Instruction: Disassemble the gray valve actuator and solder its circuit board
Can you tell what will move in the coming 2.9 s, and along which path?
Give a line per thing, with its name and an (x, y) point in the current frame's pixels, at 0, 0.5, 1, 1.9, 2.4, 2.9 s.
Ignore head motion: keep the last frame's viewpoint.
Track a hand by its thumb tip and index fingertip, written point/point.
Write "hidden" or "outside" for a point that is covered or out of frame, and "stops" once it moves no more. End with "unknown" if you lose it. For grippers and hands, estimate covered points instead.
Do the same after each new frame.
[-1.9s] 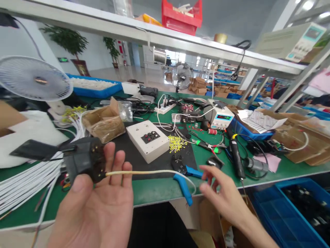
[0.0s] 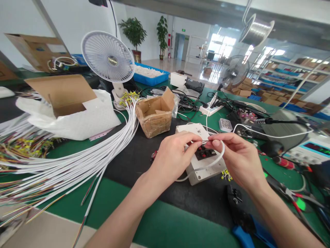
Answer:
left hand: (200, 144)/(204, 144) (201, 136)/(203, 137) (199, 152)/(207, 147) (200, 154)/(206, 150) (196, 153)/(202, 151) (197, 154)/(202, 153)
right hand: (214, 143)/(213, 139) (213, 139)/(212, 134) (215, 136)/(214, 134) (212, 138)/(210, 136) (211, 143)/(206, 141) (212, 146)/(205, 143)

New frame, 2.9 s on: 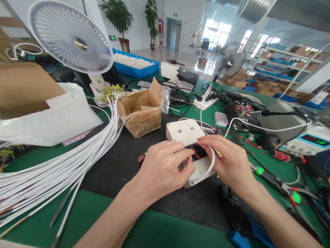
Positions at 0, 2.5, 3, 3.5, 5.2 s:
right hand: (207, 147)/(198, 145) (234, 161)/(229, 153) (232, 162)/(227, 157) (230, 163)/(226, 162) (229, 164)/(224, 161)

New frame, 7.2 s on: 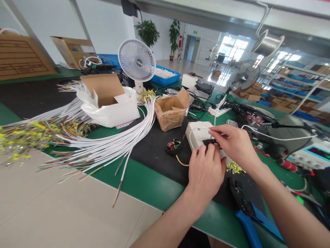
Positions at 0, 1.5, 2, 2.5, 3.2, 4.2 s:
dark valve actuator with circuit board and white cable: (174, 146) (221, 207) outside outside outside outside
left hand: (225, 158)/(219, 149) (229, 222)/(207, 180) outside/(236, 222) outside/(246, 237) outside outside

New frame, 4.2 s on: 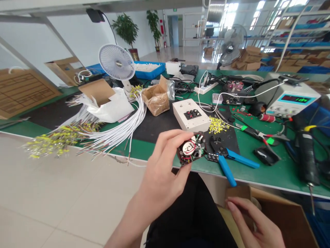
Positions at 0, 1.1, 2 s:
dark valve actuator with circuit board and white cable: (192, 148) (200, 157) (201, 157)
black electric screwdriver: (307, 157) (315, 151) outside
left hand: (187, 157)/(193, 138) (205, 164)/(198, 147) (205, 164)/(198, 147)
right hand: (235, 209)/(233, 203) (304, 149)/(324, 146) outside

